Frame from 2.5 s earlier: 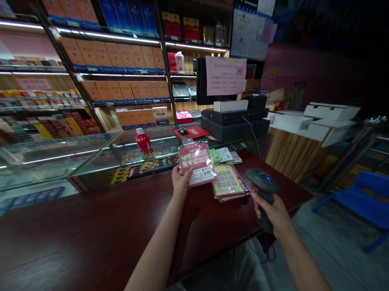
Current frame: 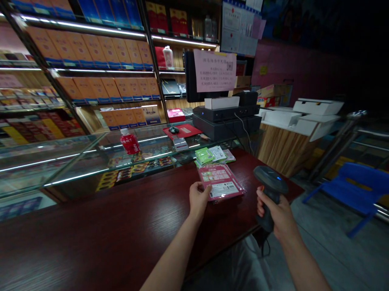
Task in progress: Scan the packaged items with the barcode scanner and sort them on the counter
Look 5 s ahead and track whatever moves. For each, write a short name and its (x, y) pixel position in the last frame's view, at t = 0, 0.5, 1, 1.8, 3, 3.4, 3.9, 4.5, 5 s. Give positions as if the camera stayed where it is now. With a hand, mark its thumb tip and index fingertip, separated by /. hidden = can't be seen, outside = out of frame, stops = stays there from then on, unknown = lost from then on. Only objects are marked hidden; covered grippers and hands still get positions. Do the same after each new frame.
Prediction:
dark gray barcode scanner: (271, 188) (264, 186) (259, 183) (263, 188) (264, 188) (241, 196) (226, 194) (229, 194) (239, 193)
dark pink packet with white label: (219, 181) (220, 179) (221, 180) (222, 180) (213, 177) (196, 163) (191, 164) (190, 165) (173, 184)
left hand: (211, 185)/(207, 185) (223, 194)/(213, 180) (227, 203)/(215, 181) (216, 186)/(206, 187) (205, 191)/(202, 189) (194, 182)/(192, 179) (187, 182)/(187, 179) (187, 182)/(186, 180) (166, 193)/(166, 195)
right hand: (257, 191)/(259, 190) (252, 189)/(253, 189) (247, 187)/(249, 186) (251, 191)/(252, 190) (254, 190)/(252, 188) (234, 198)/(234, 197) (215, 203)/(221, 204) (218, 200)/(224, 203) (227, 199)/(230, 201)

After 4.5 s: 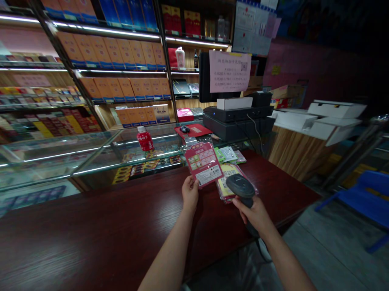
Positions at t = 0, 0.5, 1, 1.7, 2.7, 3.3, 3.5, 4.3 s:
dark gray barcode scanner: (243, 193) (253, 192) (252, 193) (251, 192) (269, 193) (265, 193) (267, 192) (240, 197)
dark pink packet with white label: (204, 163) (186, 180) (183, 182) (159, 189) stops
yellow sticker packet: (229, 179) (229, 179) (229, 179) (229, 179) (232, 180) (226, 178) (229, 181) (200, 160)
left hand: (199, 180)/(198, 178) (179, 189)/(178, 191) (200, 192)/(200, 184) (180, 189)/(171, 184) (228, 185)/(218, 190) (224, 186)/(220, 188) (223, 189)/(220, 188) (202, 176)/(201, 175)
right hand: (232, 199)/(237, 202) (242, 198)/(244, 201) (241, 198)/(244, 200) (240, 199)/(242, 200) (257, 197)/(259, 200) (253, 197)/(256, 198) (255, 195)/(257, 197) (231, 206)/(236, 205)

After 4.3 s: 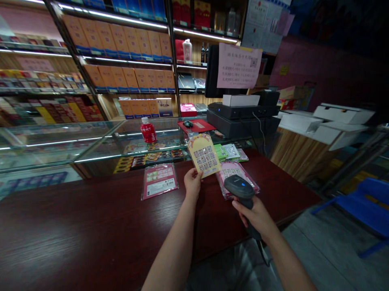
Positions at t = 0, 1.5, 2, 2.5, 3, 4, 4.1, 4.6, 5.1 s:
dark gray barcode scanner: (241, 193) (259, 185) (260, 186) (259, 186) (259, 185) (266, 186) (266, 185) (267, 184) (268, 180)
yellow sticker packet: (204, 154) (194, 157) (162, 176) (161, 179) (161, 177) (159, 179) stops
left hand: (204, 171)/(202, 170) (192, 171)/(190, 171) (153, 187)/(151, 183) (165, 193)/(163, 186) (167, 188)/(166, 181) (227, 183)/(219, 186) (226, 183)/(219, 188) (227, 186)/(219, 188) (225, 188)/(219, 187)
right hand: (233, 201)/(237, 201) (253, 189)/(249, 184) (255, 189)/(250, 185) (254, 190)/(249, 185) (254, 188)/(249, 185) (262, 187)/(256, 185) (261, 187)/(256, 185) (261, 185)/(257, 182) (261, 181)/(257, 178)

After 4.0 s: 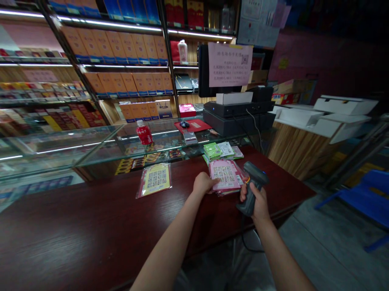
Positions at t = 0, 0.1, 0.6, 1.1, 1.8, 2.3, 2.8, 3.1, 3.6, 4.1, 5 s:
dark gray barcode scanner: (255, 181) (255, 181) (255, 179) (255, 175) (248, 178) (219, 185) (219, 188) (222, 187) (227, 186) (225, 186) (254, 187)
light pink sticker packet: (226, 175) (226, 175) (224, 176) (225, 176) (200, 162) (188, 156) (190, 157) (190, 157) (167, 168) (155, 180) (153, 180)
left hand: (220, 180)/(213, 183) (219, 181)/(212, 185) (219, 183)/(212, 185) (217, 186)/(211, 184) (197, 180)/(194, 177) (187, 174)/(186, 172) (187, 175)/(185, 173) (187, 175)/(186, 173) (163, 183)/(163, 180) (151, 188)/(148, 181) (184, 186)/(187, 178)
right hand: (250, 183)/(246, 181) (250, 183)/(246, 181) (249, 181)/(246, 178) (247, 177)/(245, 174) (240, 180)/(239, 177) (212, 192)/(218, 191) (211, 195)/(217, 195) (213, 193)/(219, 193) (217, 193)/(222, 193) (215, 194)/(220, 193) (243, 189)/(247, 189)

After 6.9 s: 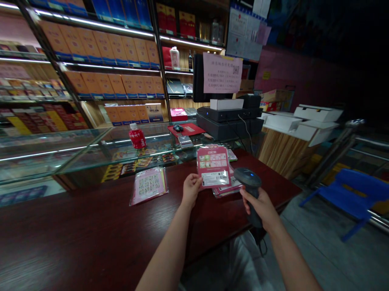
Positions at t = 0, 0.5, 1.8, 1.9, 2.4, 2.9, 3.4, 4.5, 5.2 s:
dark gray barcode scanner: (249, 186) (235, 189) (235, 182) (235, 180) (234, 184) (233, 185) (245, 183) (254, 184) (254, 183)
dark pink packet with white label: (213, 167) (200, 162) (189, 164) (178, 163) (148, 184) stops
dark pink packet with white label: (227, 187) (227, 187) (227, 187) (227, 187) (227, 187) (227, 187) (227, 187) (223, 176) (217, 176)
left hand: (204, 178)/(199, 179) (194, 175)/(191, 177) (184, 176)/(179, 178) (172, 177)/(167, 180) (134, 193)/(133, 194) (151, 200)/(148, 194) (159, 190)/(157, 184) (214, 182)/(209, 188) (210, 181)/(205, 181)
right hand: (240, 190)/(243, 190) (226, 195)/(232, 195) (226, 185)/(229, 186) (225, 184)/(230, 186) (224, 187)/(229, 189) (223, 189)/(229, 191) (235, 186)/(238, 188) (246, 185)/(249, 188) (244, 186)/(248, 187)

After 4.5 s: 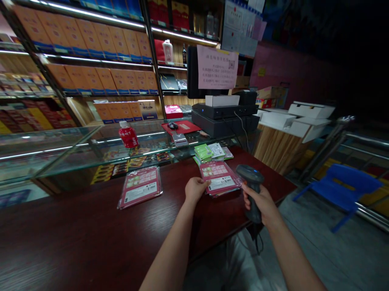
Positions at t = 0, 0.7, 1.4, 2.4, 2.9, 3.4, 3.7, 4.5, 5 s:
dark gray barcode scanner: (251, 184) (251, 183) (239, 186) (241, 187) (244, 187) (240, 188) (238, 188) (246, 187) (253, 185)
dark pink packet with white label: (219, 176) (214, 176) (201, 157) (201, 158) (179, 165) (144, 185) (142, 187) stops
left hand: (210, 181)/(205, 188) (205, 181)/(201, 181) (198, 173)/(193, 173) (198, 174)/(193, 174) (172, 179)/(168, 178) (132, 195)/(132, 193) (156, 193)/(153, 187) (168, 189)/(171, 185) (202, 178)/(204, 179)
right hand: (243, 185)/(245, 187) (241, 185)/(244, 187) (229, 191)/(233, 192) (232, 191)/(235, 192) (234, 191)/(237, 192) (229, 193)/(233, 193) (227, 194)/(232, 194) (236, 191)/(239, 192) (244, 189)/(246, 189)

